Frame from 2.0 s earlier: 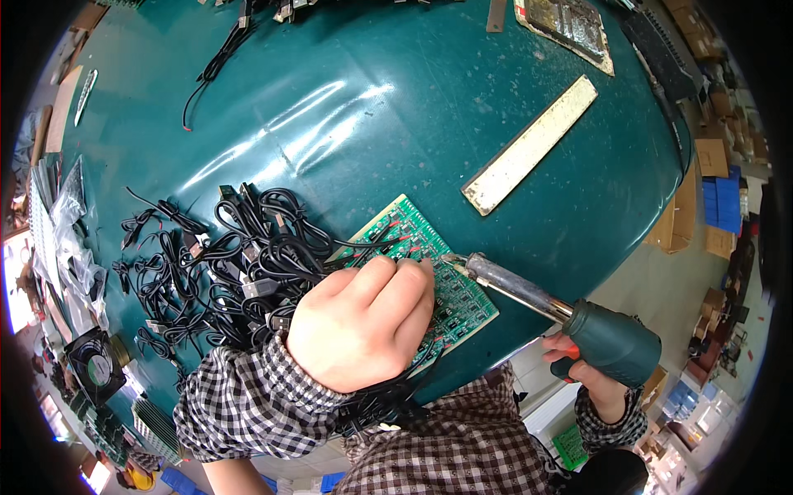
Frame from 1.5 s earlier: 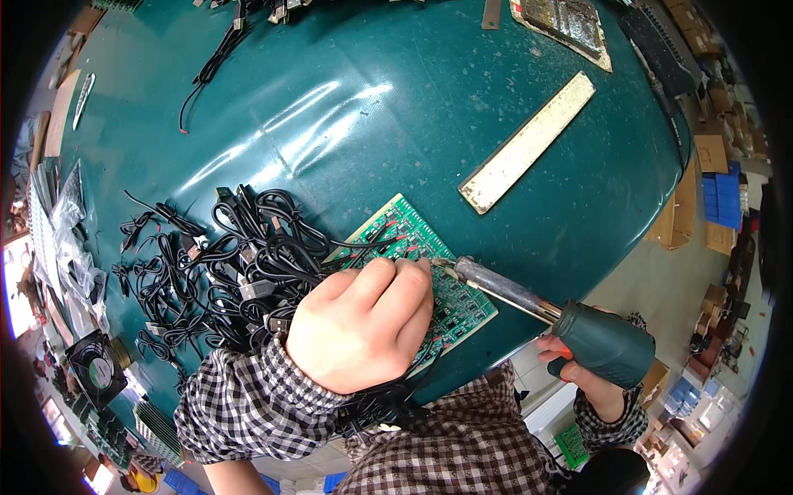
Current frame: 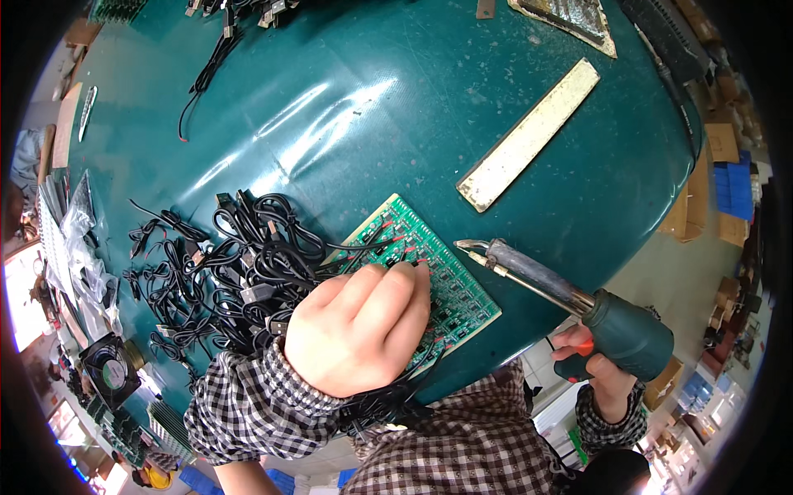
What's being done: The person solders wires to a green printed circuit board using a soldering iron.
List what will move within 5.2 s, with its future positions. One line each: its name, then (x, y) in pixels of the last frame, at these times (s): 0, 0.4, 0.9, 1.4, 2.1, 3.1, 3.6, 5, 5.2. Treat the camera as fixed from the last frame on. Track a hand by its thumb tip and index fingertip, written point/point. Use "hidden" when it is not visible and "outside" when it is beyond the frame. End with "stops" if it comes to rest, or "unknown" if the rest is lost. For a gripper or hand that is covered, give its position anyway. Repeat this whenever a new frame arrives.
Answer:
teal soldering gun: (600, 313) (602, 309) (598, 312) (590, 322) (577, 338) (572, 338) (569, 339) (646, 237) (645, 235)
left hand: (397, 306)/(415, 269) (402, 313)/(421, 273) (401, 306)/(419, 269) (404, 309)/(427, 272) (410, 316)/(427, 274) (406, 312)/(431, 273) (407, 315)/(423, 274) (386, 294)/(406, 270) (393, 280)/(400, 260)
right hand: (596, 362)/(573, 323) (589, 357)/(566, 325) (585, 360)/(564, 324) (568, 370)/(562, 336) (541, 392)/(559, 342) (538, 390)/(559, 342) (536, 389)/(555, 345) (658, 265)/(614, 237) (659, 266)/(615, 237)

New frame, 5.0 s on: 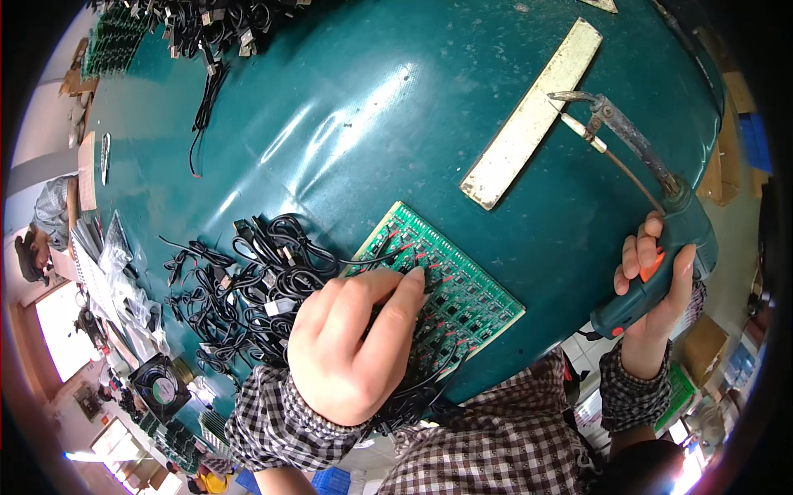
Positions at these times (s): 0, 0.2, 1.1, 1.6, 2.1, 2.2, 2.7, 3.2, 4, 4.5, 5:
teal soldering gun: (678, 213) (677, 211) (675, 209) (677, 207) (664, 191) (664, 187) (659, 183) (659, 249) (580, 293) (587, 264) (585, 277)
black USB cable: (208, 254) (208, 254) (208, 254) (208, 254) (208, 254) (208, 254) (172, 267) (397, 453) (501, 370) (504, 370) hidden
black USB cable: (413, 266) (419, 264) (418, 257) (411, 269) (405, 281) stops
left hand: (401, 301)/(415, 277) (407, 285)/(409, 266) (404, 278)/(411, 268) (406, 324)/(419, 279) (206, 281)/(200, 269) (205, 257)/(200, 254) (149, 215)/(146, 214) (466, 410)/(454, 400) (478, 370)/(486, 379) (485, 373)/(488, 378) (490, 362)/(498, 364)
right hand: (692, 245)/(644, 215) (694, 246)/(645, 216) (690, 244)/(642, 212) (685, 238)/(642, 208) (669, 217)/(636, 195) (668, 210)/(637, 191) (665, 200)/(632, 183) (542, 371)/(587, 276) (515, 347)/(532, 321) (516, 347)/(541, 298) (516, 335)/(530, 305)

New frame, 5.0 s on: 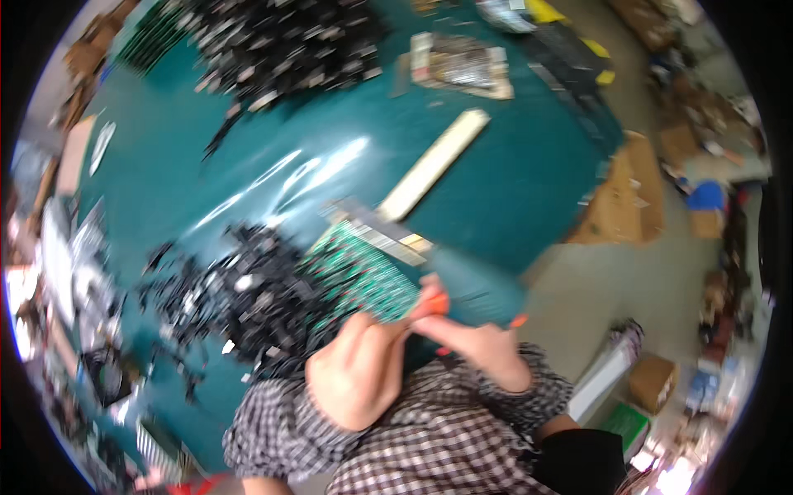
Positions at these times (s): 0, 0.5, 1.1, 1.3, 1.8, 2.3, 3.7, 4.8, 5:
teal soldering gun: (456, 275) (404, 271) (436, 285) (486, 267) (515, 283) (518, 294) (624, 171) (511, 323) (504, 326)
black USB cable: hidden hidden hidden (283, 339) (294, 302) (299, 305) (316, 295) (300, 301) (300, 301)
left hand: (391, 337)/(394, 330) (372, 332)/(380, 325) (342, 373)/(342, 333) (263, 356)/(259, 313) (352, 323)/(361, 286) (353, 322)/(358, 286) (348, 322)/(358, 286) (353, 317)/(359, 285) (354, 317)/(358, 286)
right hand: (410, 318)/(418, 296) (384, 317)/(397, 282) (402, 338)/(418, 304) (442, 326)/(456, 286) (469, 334)/(481, 304) (484, 338)/(489, 318) (581, 178)/(577, 156) (486, 366)/(497, 327) (480, 369)/(494, 327)

